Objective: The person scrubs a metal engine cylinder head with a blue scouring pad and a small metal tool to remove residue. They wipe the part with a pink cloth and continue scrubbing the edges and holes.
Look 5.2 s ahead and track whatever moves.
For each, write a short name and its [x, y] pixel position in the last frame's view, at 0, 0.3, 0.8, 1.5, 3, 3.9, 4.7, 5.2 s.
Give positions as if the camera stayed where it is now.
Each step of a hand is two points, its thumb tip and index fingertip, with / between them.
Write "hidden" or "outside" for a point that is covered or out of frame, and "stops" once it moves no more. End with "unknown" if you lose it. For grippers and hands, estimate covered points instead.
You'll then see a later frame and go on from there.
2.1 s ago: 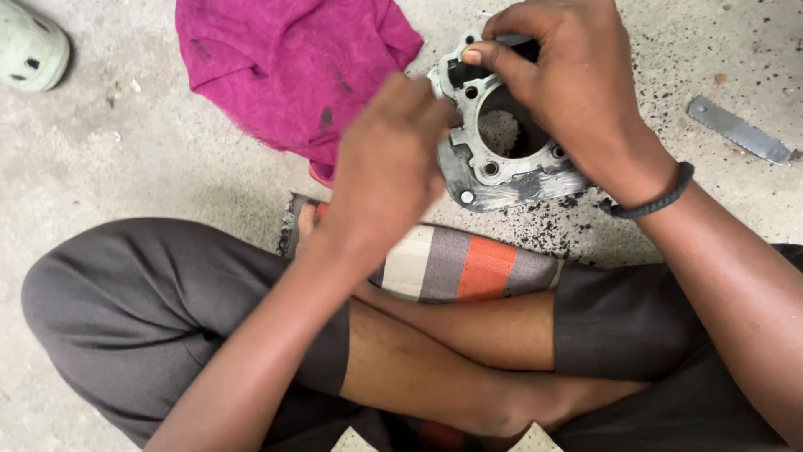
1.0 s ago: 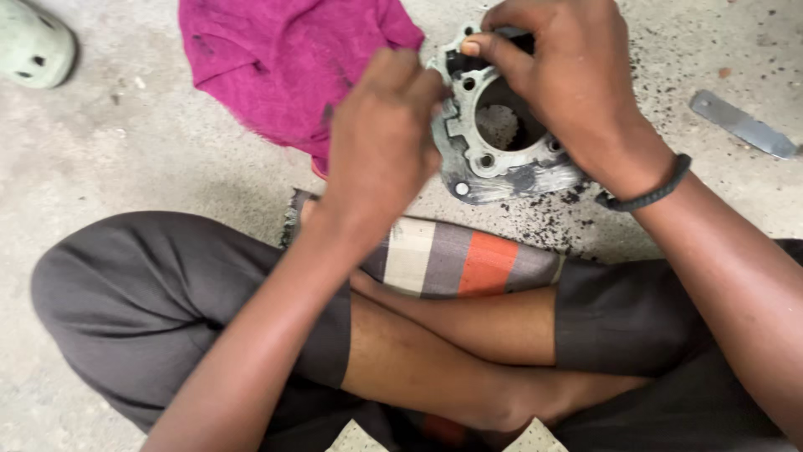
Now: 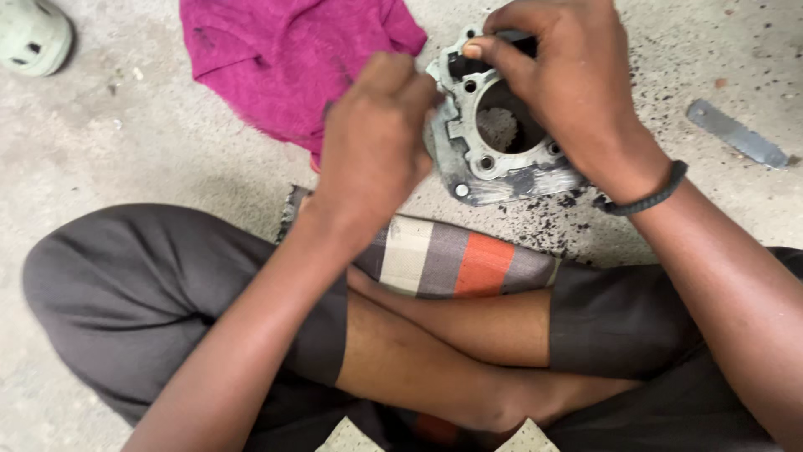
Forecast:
metal engine cylinder head: [506, 121] [506, 116] [504, 121] [501, 120] [502, 118] [485, 106] [579, 76] [579, 76]
left hand: [412, 143]/[430, 114] [411, 143]/[429, 122] [412, 139]/[430, 121] [419, 128]/[440, 116] [414, 149]/[430, 121] [304, 28]/[299, 29] outside outside
right hand: [477, 51]/[498, 39] [476, 49]/[497, 33] [472, 52]/[495, 36] [474, 51]/[495, 37] [474, 51]/[492, 34] [448, 40]/[470, 17] outside outside

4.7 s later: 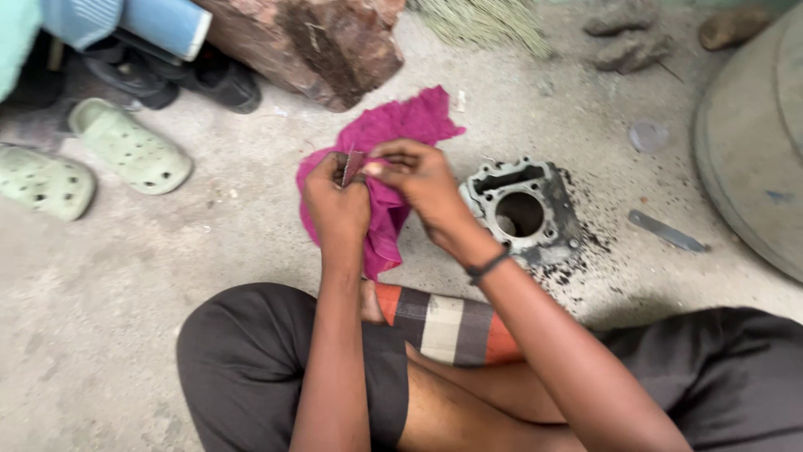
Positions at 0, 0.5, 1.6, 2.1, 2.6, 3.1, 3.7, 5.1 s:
metal engine cylinder head: [519, 213] [519, 213] [519, 213] [519, 213] [496, 235] stops
blue scouring pad: [344, 168] [355, 182] [359, 239] stops
flat metal scraper blade: [666, 231] [666, 231] hidden [406, 209] [425, 217] [454, 249] [441, 231] [441, 224]
small piece of sandpaper: [359, 164] [559, 129] [536, 177] [582, 108] hidden hidden hidden hidden
left hand: [359, 172]/[357, 165] [361, 177]/[348, 179] [488, 213]/[506, 174] [387, 231]/[393, 212] [417, 236]/[415, 227] [445, 252]/[443, 252] [444, 231]/[434, 238] [437, 241]/[434, 237]
right hand: [374, 175]/[375, 158] [546, 132]/[543, 109] [514, 190]/[511, 171] [558, 108]/[557, 97] [499, 181]/[500, 164] [491, 190]/[504, 172] [491, 187]/[503, 179] [487, 186]/[498, 182]

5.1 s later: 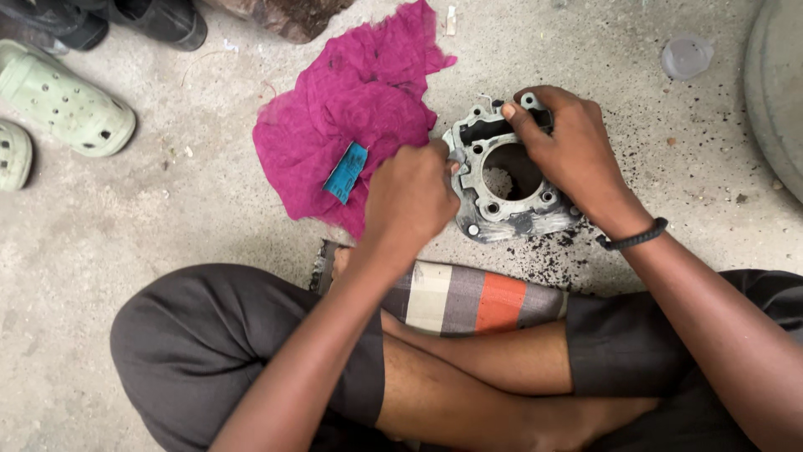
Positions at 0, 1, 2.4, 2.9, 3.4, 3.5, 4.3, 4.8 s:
metal engine cylinder head: [508, 172] [506, 173] [509, 170] [500, 182] stops
flat metal scraper blade: [450, 158] hidden hidden [416, 179] [426, 181] [428, 182] [444, 185] [444, 185]
left hand: [443, 178]/[439, 173] [445, 179]/[439, 174] [438, 188]/[443, 180] [407, 182]/[413, 176] [432, 217]/[439, 202] [446, 223]/[443, 207] [448, 192]/[442, 194] [434, 211]/[435, 197]
right hand: [507, 109]/[521, 105] [501, 112]/[517, 109] [547, 94]/[544, 90] [548, 99]/[559, 101] [481, 148]/[485, 113] [480, 147]/[485, 115] [480, 143]/[484, 115] [479, 146]/[488, 121]

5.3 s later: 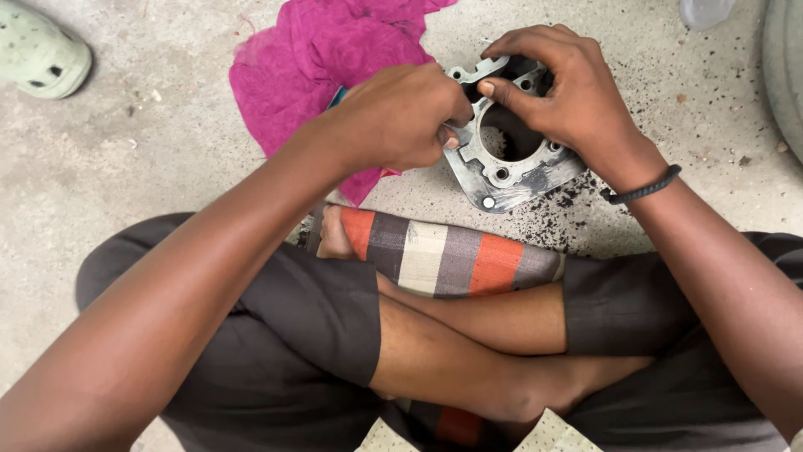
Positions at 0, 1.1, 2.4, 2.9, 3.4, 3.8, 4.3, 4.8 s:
flat metal scraper blade: [448, 134] hidden [434, 144] [433, 159] [443, 161] [452, 162] hidden hidden
left hand: [434, 135]/[443, 132] [447, 159]/[432, 138] [437, 163]/[420, 168] [437, 176]/[434, 174] [435, 138]/[434, 129] [460, 155]/[450, 154] [433, 154]/[427, 148] [432, 159]/[431, 146]
right hand: [483, 89]/[494, 62] [484, 94]/[494, 60] [486, 93]/[495, 63] [495, 94]/[504, 61] [498, 79]/[505, 46] stops

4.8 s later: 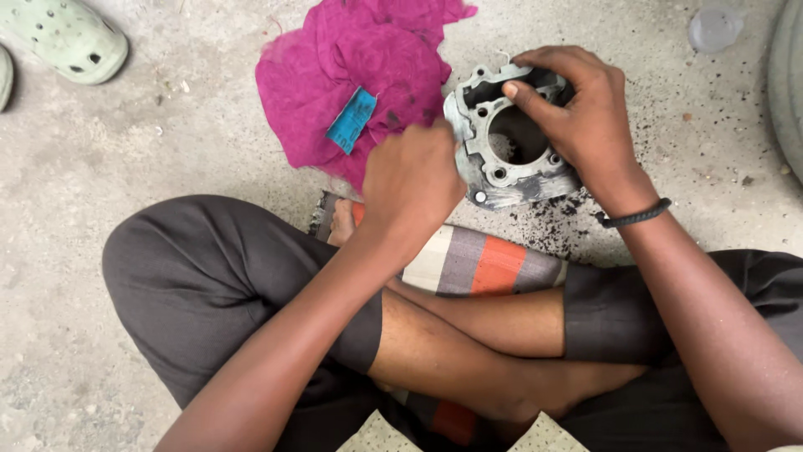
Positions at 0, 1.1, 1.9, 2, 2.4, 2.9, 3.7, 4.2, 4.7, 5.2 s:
flat metal scraper blade: hidden hidden [444, 159] [447, 161] [440, 165] hidden hidden hidden [469, 168] [430, 205]
left hand: [442, 163]/[443, 151] [446, 167]/[440, 159] [450, 161]/[445, 166] [452, 161]/[442, 172] [455, 153]/[434, 163] [445, 152]/[441, 145] [448, 167]/[442, 164] [459, 179]/[455, 168] [455, 173]/[458, 159] [469, 171]/[459, 193]

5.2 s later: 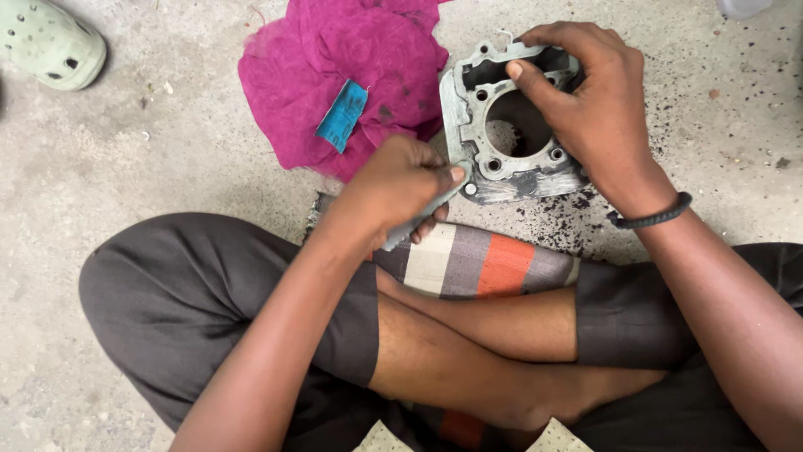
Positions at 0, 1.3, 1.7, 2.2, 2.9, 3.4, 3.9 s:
flat metal scraper blade: [425, 207] [444, 151] [411, 191] [407, 163] [430, 130] [436, 170] [442, 204]
left hand: [466, 168]/[456, 192] [453, 140]/[430, 146] [453, 176]/[442, 189] [455, 163]/[436, 170] [436, 131]/[420, 139] [440, 171]/[434, 169] [452, 132]/[454, 164]

